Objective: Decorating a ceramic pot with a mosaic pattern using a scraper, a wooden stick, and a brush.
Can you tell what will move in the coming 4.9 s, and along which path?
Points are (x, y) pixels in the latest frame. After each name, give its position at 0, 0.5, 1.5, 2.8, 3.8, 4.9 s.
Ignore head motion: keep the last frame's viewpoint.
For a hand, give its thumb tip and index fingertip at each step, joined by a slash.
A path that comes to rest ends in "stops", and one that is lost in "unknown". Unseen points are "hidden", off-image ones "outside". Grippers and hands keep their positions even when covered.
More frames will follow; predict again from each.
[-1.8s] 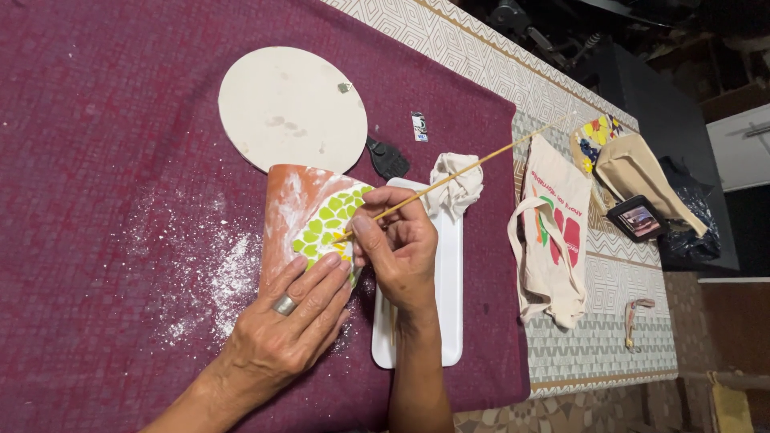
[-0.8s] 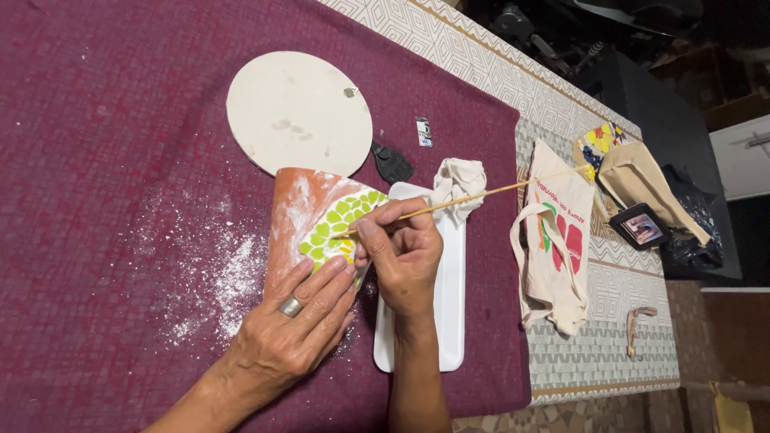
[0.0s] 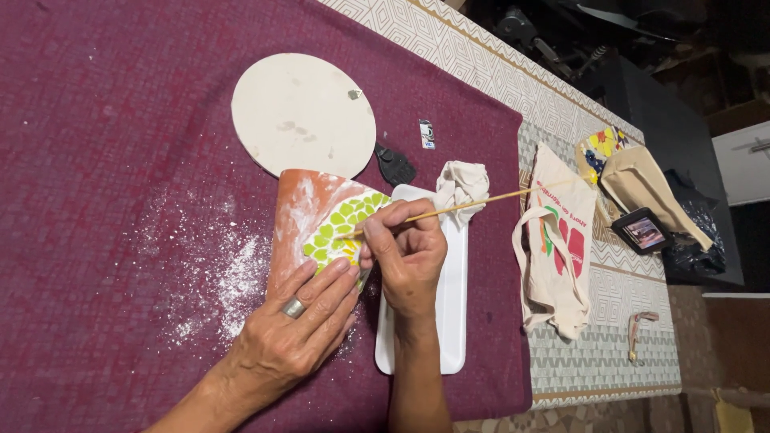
long wooden stick: (461, 207) (466, 211) (466, 213) (457, 250) (456, 249) (465, 255)
left hand: (353, 316)/(357, 292) (351, 316)/(359, 295) (354, 317)/(360, 292) (330, 332)/(353, 302) (334, 330)/(353, 302) (337, 338)/(344, 321)
right hand: (371, 221)/(389, 225) (380, 215)/(399, 222) (384, 216)/(401, 222) (368, 254)/(389, 262) (363, 254)/(387, 263) (375, 258)/(397, 268)

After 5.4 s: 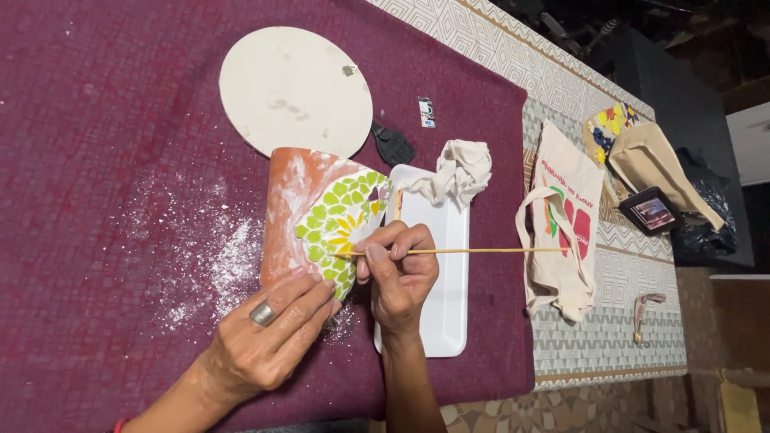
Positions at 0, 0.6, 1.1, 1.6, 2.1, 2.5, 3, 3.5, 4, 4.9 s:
long wooden stick: (455, 251) (454, 253) (456, 247) (456, 249) (456, 247) (455, 233) (446, 165) (444, 155) (445, 157) (460, 199)
right hand: (373, 247)/(396, 258) (370, 249)/(390, 260) (375, 248)/(398, 257) (378, 245)/(401, 254) (375, 248)/(397, 259) (390, 230)/(410, 234) (364, 214)/(388, 169) (362, 215)/(383, 167) (354, 224)/(373, 178) (345, 228)/(371, 224)

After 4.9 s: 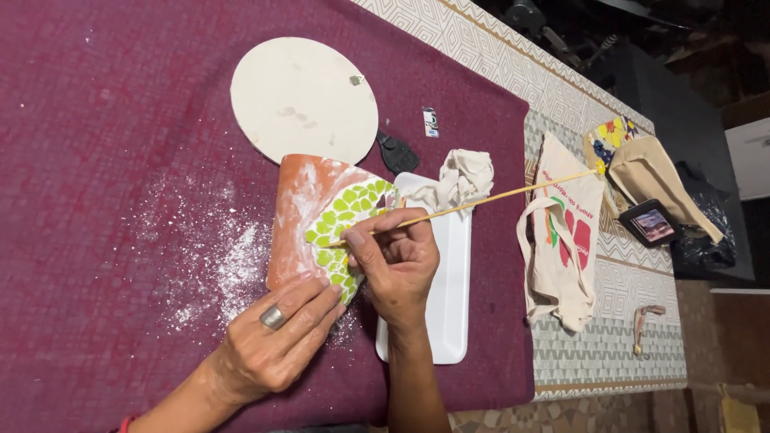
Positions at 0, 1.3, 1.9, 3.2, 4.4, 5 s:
terracotta pot with flower mosaic: (327, 225) (330, 226) (331, 226) (311, 226) stops
long wooden stick: (464, 207) (464, 236) (453, 253) (420, 292) (424, 320) (418, 348)
left hand: (332, 321)/(343, 307) (332, 324)/(343, 307) (335, 321)/(343, 308) (326, 304)/(306, 299) (318, 299)/(298, 295) (318, 297)/(301, 293)
right hand: (352, 233)/(378, 230) (373, 222)/(399, 232) (350, 234)/(372, 245) (332, 274)/(355, 281) (344, 273)/(358, 290) (332, 282)/(352, 302)

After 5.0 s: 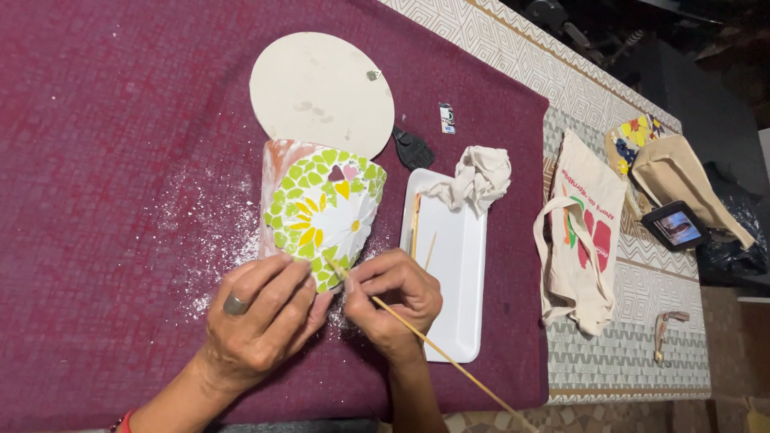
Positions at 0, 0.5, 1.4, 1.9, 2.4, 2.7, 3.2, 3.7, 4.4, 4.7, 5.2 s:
terracotta pot with flower mosaic: (321, 216) (317, 218) (315, 217) (315, 217) (313, 216) (314, 216) (315, 217) (314, 218) (313, 218) (313, 218) (305, 217)
long wooden stick: (431, 344) (412, 331) (417, 326) (423, 329) (410, 327) (409, 332) (417, 320) (422, 318) (419, 322) stops
left hand: (331, 290)/(314, 285) (326, 292)/(313, 283) (324, 292)/(310, 285) (325, 291)/(310, 284) (321, 292)/(309, 285) (324, 291)/(309, 286) (323, 293)/(309, 286) (324, 293)/(309, 286) (323, 293)/(308, 287) (321, 293)/(306, 286) (305, 291)/(305, 266)
right hand: (345, 275)/(365, 296) (339, 270)/(358, 288) (343, 262)/(362, 282) (350, 265)/(367, 282) (337, 265)/(354, 285) (334, 269)/(351, 288) (344, 260)/(361, 276) (347, 264)/(366, 280) (345, 264)/(362, 280) (338, 271)/(355, 287) (345, 270)/(364, 284)

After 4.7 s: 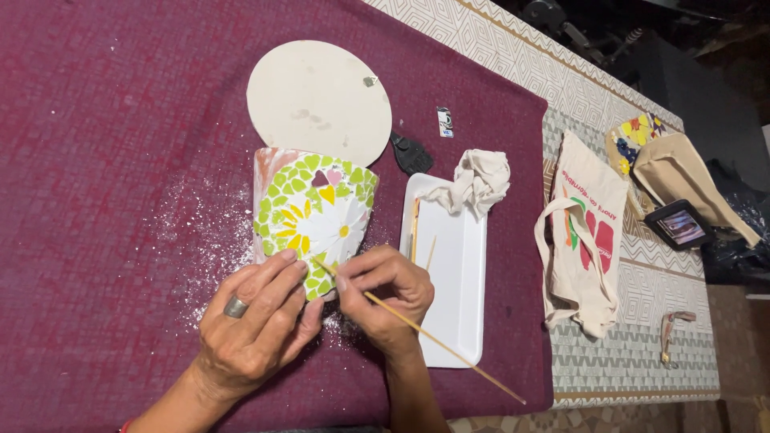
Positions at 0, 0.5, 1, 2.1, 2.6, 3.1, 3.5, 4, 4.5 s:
terracotta pot with flower mosaic: (312, 224) (303, 223) (301, 222) (296, 221) stops
left hand: (321, 299)/(306, 292) (305, 297)/(304, 272) (300, 296)/(300, 274) (290, 296)/(291, 274) (289, 298)/(291, 267) (292, 305)/(298, 265) (291, 305)/(299, 267) (294, 309)/(300, 266) (296, 307)/(308, 267)
right hand: (337, 276)/(355, 292) (344, 275)/(364, 289) (334, 276)/(352, 291) (342, 273)/(360, 286) (335, 277)/(352, 293) (339, 276)/(359, 291) (342, 274)/(361, 292) (341, 277)/(359, 295) (357, 271)/(371, 289)

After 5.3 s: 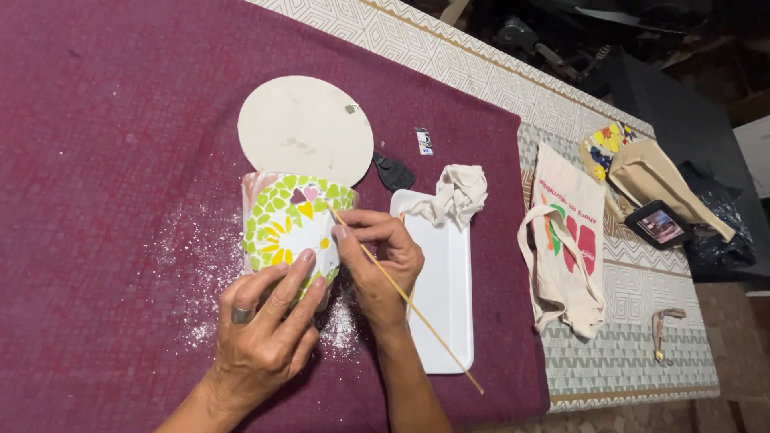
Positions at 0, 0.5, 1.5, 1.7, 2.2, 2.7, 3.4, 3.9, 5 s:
long wooden stick: (407, 301) (397, 302) (364, 219) (367, 191) hidden hidden hidden hidden hidden
black brush: (392, 171) (392, 171) (392, 171) (392, 171) (398, 163) (404, 157) (433, 193) (396, 194) (388, 214)
left hand: (311, 313)/(321, 279) (312, 312)/(322, 280) (338, 298)/(360, 261) (364, 282)/(368, 264) (409, 181)/(402, 163) (398, 148)/(395, 144) (434, 163)/(440, 172) (323, 268)/(350, 220) (310, 281)/(313, 274)
right hand: (338, 229)/(350, 240) (334, 228)/(345, 243) (356, 266)/(354, 234) (367, 260)/(356, 262) (372, 186)/(380, 159) (404, 167)/(400, 158) (439, 199)/(440, 188) (381, 205)/(387, 182) (357, 210)/(368, 189)

